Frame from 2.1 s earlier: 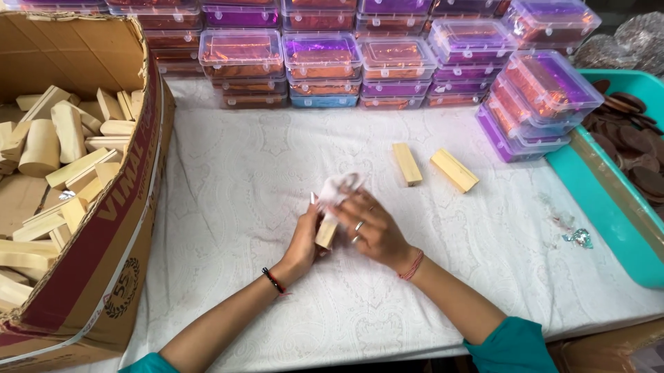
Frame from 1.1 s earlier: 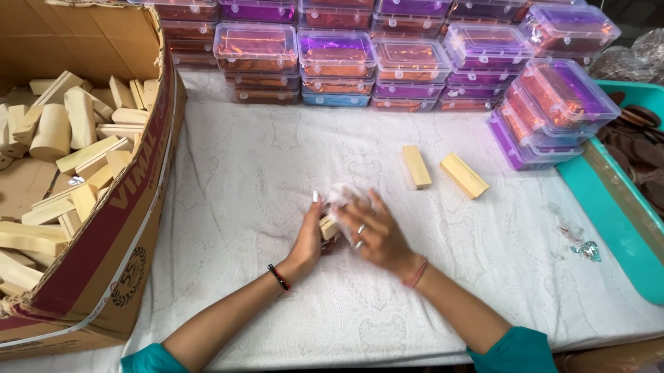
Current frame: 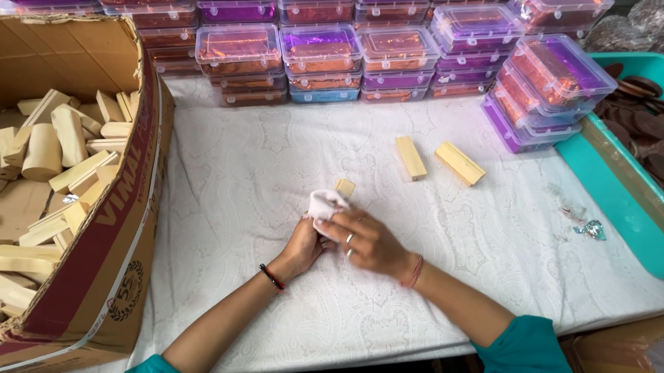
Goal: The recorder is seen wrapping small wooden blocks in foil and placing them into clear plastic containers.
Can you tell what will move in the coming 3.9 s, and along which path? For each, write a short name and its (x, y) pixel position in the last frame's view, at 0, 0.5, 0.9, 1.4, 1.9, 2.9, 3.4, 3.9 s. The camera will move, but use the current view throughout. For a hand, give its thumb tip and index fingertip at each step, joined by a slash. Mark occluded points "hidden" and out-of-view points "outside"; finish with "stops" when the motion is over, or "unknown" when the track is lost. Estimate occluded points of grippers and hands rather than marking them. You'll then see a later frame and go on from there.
flat pale wooden block: (337, 198) (325, 216) (325, 219) (331, 221) (333, 216) (325, 212) (329, 210) (327, 205)
thick pale wooden block: (411, 157) (411, 157) (411, 157) (411, 157) (411, 157) (411, 157) (405, 152) (344, 185)
small white cloth: (327, 206) (337, 190) (338, 200) (343, 205) (355, 193) (351, 184) (399, 187) (364, 200)
left hand: (323, 209)/(338, 211) (312, 196)/(332, 209) (319, 200)/(338, 212) (328, 204)/(345, 217) (329, 204)/(342, 220) (311, 195)/(336, 204) (324, 212)/(338, 197) (323, 199)/(333, 190)
right hand: (341, 231)/(321, 222) (346, 218)/(337, 210) (343, 219)/(337, 213) (331, 226)/(325, 209) (353, 211)/(337, 200) (351, 214)/(335, 203) (405, 173)/(401, 166) (362, 202)/(361, 177)

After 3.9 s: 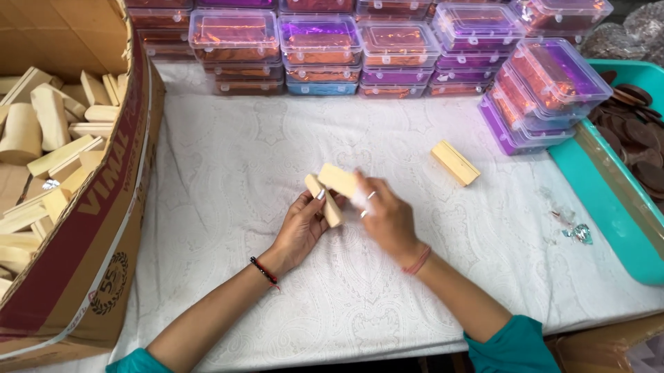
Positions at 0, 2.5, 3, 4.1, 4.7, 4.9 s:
flat pale wooden block: (324, 201) (394, 123) stops
thick pale wooden block: (341, 181) (394, 130) stops
small white cloth: (360, 197) hidden (430, 188) (374, 181) (373, 181) (361, 190)
empty clear plastic container with hinged lid: hidden outside (362, 192) (361, 196) (360, 191) (361, 190)
left hand: (320, 195)/(329, 186) (394, 191)/(384, 143) (336, 244)/(312, 162) (350, 244)/(326, 183) (349, 238)/(328, 183) (348, 239)/(325, 178)
right hand: (358, 199)/(358, 174) outside (407, 167)/(405, 168) (363, 187)/(368, 173) (366, 180)/(375, 167) (357, 186)/(362, 176)

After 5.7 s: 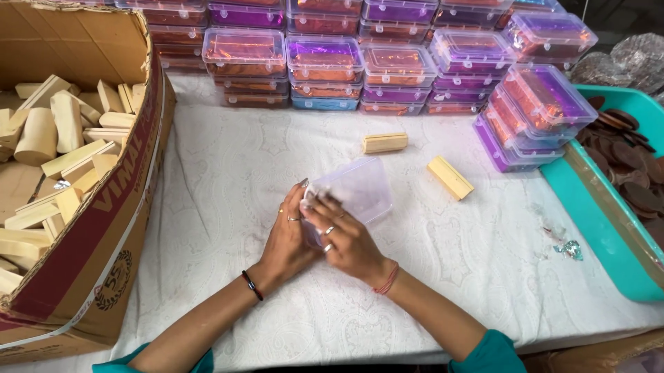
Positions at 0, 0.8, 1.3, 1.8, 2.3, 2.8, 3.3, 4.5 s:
small white cloth: (312, 199) (357, 182) (314, 209) (315, 210) (349, 190) (404, 175) (397, 171) (345, 183)
empty clear plastic container with hinged lid: (349, 199) (312, 190) (339, 186) (316, 178) (316, 177) (348, 202) (343, 201) (308, 193)
left hand: (330, 249)/(303, 186) (318, 223)/(267, 173) (296, 208)/(306, 201) (271, 197)/(321, 204) (279, 204)/(319, 207) (322, 238)/(322, 213) (312, 232)/(329, 217) (305, 217)/(264, 165)
right hand: (324, 223)/(302, 209) (360, 204)/(347, 191) (326, 237)/(311, 224) (318, 245)/(317, 237) (345, 212)/(356, 207) (404, 182)/(409, 169) (393, 187)/(394, 168) (346, 214)/(351, 195)

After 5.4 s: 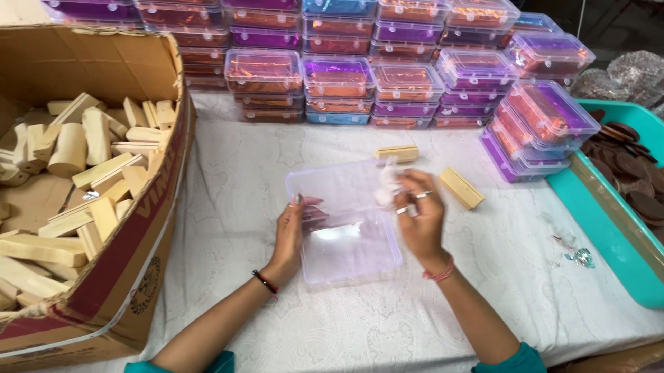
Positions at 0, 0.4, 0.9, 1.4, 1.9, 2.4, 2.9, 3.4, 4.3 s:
small white cloth: (388, 184) (344, 174) (349, 170) (330, 181) (313, 200) (329, 223) (340, 210) (322, 234) (370, 235)
empty clear plastic container with hinged lid: (344, 223) (343, 215) (351, 225) (354, 226) (343, 207) (334, 205) (326, 205) stops
left hand: (298, 200)/(321, 204) (300, 204)/(320, 195) (307, 207)/(327, 198) (314, 211)/(330, 203) (304, 205)/(317, 200) (301, 202)/(312, 195) (293, 201)/(310, 198) (292, 201)/(309, 197) (290, 197)/(310, 195)
right hand: (398, 193)/(395, 179) (351, 194)/(339, 180) (352, 179)/(343, 168) (338, 196)/(327, 184) (324, 213)/(317, 206) (328, 228)/(323, 219) (354, 215)/(342, 205) (321, 242)/(323, 231) (379, 227)/(371, 235)

